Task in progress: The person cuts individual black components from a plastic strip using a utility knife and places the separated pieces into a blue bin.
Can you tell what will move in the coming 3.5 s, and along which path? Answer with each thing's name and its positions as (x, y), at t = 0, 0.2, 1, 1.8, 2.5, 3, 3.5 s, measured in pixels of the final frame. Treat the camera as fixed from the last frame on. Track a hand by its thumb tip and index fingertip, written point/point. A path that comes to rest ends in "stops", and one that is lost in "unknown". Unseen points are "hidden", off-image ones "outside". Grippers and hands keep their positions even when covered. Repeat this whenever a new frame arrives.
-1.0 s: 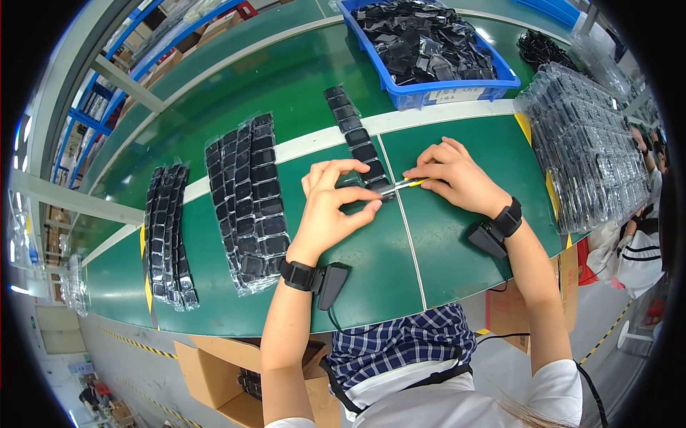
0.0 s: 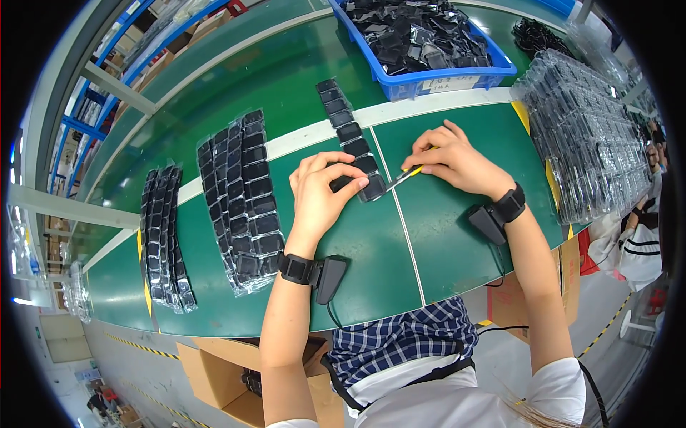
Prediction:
yellow utility knife: (407, 174) (422, 175) (403, 159) (410, 146) (413, 176) (417, 185) (418, 185)
plastic strip of black components: (350, 138) (350, 138) (351, 133) (345, 122) (364, 143) stops
small black component pieces: (341, 184) (339, 185) (350, 196) (333, 186) (359, 207) (354, 196) (353, 187)
left hand: (364, 183)/(360, 178) (360, 182)/(356, 177) (365, 203)/(367, 182) (352, 175)/(349, 169) (383, 206)/(384, 198) (373, 194)/(374, 185) (379, 191)/(375, 182)
right hand: (426, 172)/(409, 169) (441, 168)/(426, 167) (430, 161)/(412, 152) (437, 152)/(419, 138) (430, 177)/(415, 166) (428, 191)/(409, 184) (424, 190)/(408, 186)

